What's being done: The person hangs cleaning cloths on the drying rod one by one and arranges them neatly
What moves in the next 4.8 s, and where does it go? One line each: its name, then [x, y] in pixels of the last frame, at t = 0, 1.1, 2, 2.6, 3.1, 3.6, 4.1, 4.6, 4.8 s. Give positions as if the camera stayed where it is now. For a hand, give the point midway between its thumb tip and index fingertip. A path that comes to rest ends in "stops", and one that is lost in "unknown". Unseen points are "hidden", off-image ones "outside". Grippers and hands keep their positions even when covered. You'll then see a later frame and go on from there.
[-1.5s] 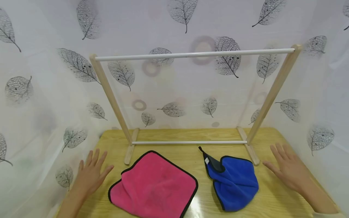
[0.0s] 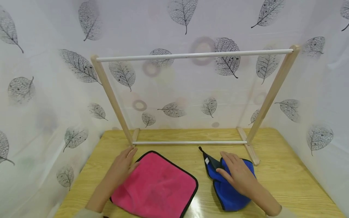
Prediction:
pink cloth with black trim: [156, 187] [156, 187] [156, 187] [157, 187] [157, 186] [156, 185] [159, 181] [162, 172] [162, 169]
left hand: [138, 156] [147, 150] [148, 153] [150, 152] [151, 151] [147, 150] [141, 146] [137, 140] [136, 137]
right hand: [219, 162] [194, 175] [194, 183] [192, 185] [192, 183] [192, 178] [194, 170] [198, 155] [199, 151]

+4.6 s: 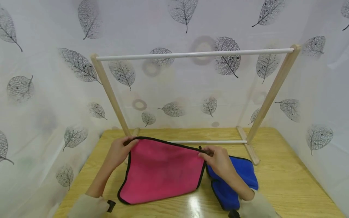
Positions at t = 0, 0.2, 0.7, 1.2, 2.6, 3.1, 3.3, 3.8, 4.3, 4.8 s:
pink cloth with black trim: [162, 171] [163, 168] [165, 161] [165, 155] [165, 126] [161, 111] [160, 108] [155, 98] [152, 85] [150, 76]
left hand: [137, 139] [136, 136] [135, 133] [131, 129] [117, 100] [111, 84] [110, 81] [106, 68] [104, 52] [101, 42]
right hand: [199, 155] [200, 150] [202, 141] [201, 134] [199, 96] [199, 81] [198, 78] [197, 65] [194, 50] [193, 40]

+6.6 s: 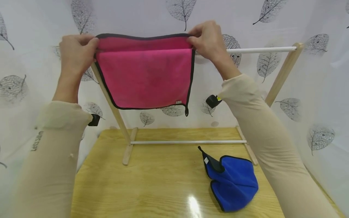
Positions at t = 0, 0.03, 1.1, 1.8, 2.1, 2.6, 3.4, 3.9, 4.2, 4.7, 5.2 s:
left hand: [96, 38] [96, 38] [105, 53] [103, 52] [104, 50] [104, 52] [101, 50] [100, 53] [97, 51] stops
right hand: [188, 36] [188, 37] [181, 52] [182, 51] [183, 48] [183, 51] [184, 49] [185, 52] [184, 52] [185, 54] [186, 54]

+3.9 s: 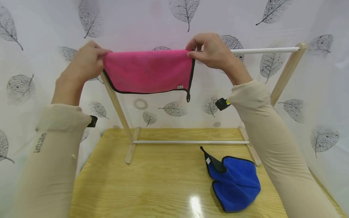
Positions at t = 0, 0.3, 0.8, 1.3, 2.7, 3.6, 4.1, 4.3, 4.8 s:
left hand: [104, 54] [102, 52] [102, 56] [101, 54] [89, 48] [102, 74] [115, 97] [122, 104] [136, 118]
right hand: [188, 53] [187, 53] [188, 54] [189, 55] [201, 41] [229, 66] [236, 92] [236, 101] [238, 119]

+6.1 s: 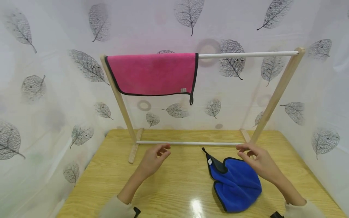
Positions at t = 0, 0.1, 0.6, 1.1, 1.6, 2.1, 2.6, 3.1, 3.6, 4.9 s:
blue cloth with black trim: [236, 182] [236, 182] [236, 182] [236, 182] [236, 182] [236, 182] [236, 182] [236, 182] [236, 181] [224, 175]
left hand: [170, 149] [172, 150] [183, 152] [192, 152] [199, 151] [206, 151] [206, 154] [208, 156] [211, 151] [196, 149]
right hand: [237, 151] [237, 153] [238, 158] [241, 159] [244, 159] [244, 159] [244, 160] [242, 161] [243, 161] [247, 160]

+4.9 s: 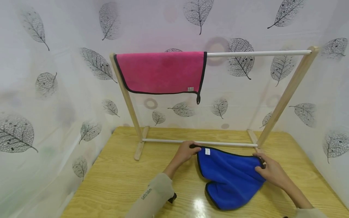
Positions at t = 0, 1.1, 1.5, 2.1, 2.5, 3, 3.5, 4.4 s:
blue cloth with black trim: [231, 175] [229, 174] [228, 173] [231, 168] [234, 163] [238, 153] [246, 146] [252, 128]
left hand: [201, 148] [198, 147] [198, 144] [200, 137] [203, 132] [207, 124] [210, 117] [211, 99]
right hand: [253, 161] [260, 157] [265, 156] [272, 148] [279, 144] [287, 136] [302, 129] [315, 104]

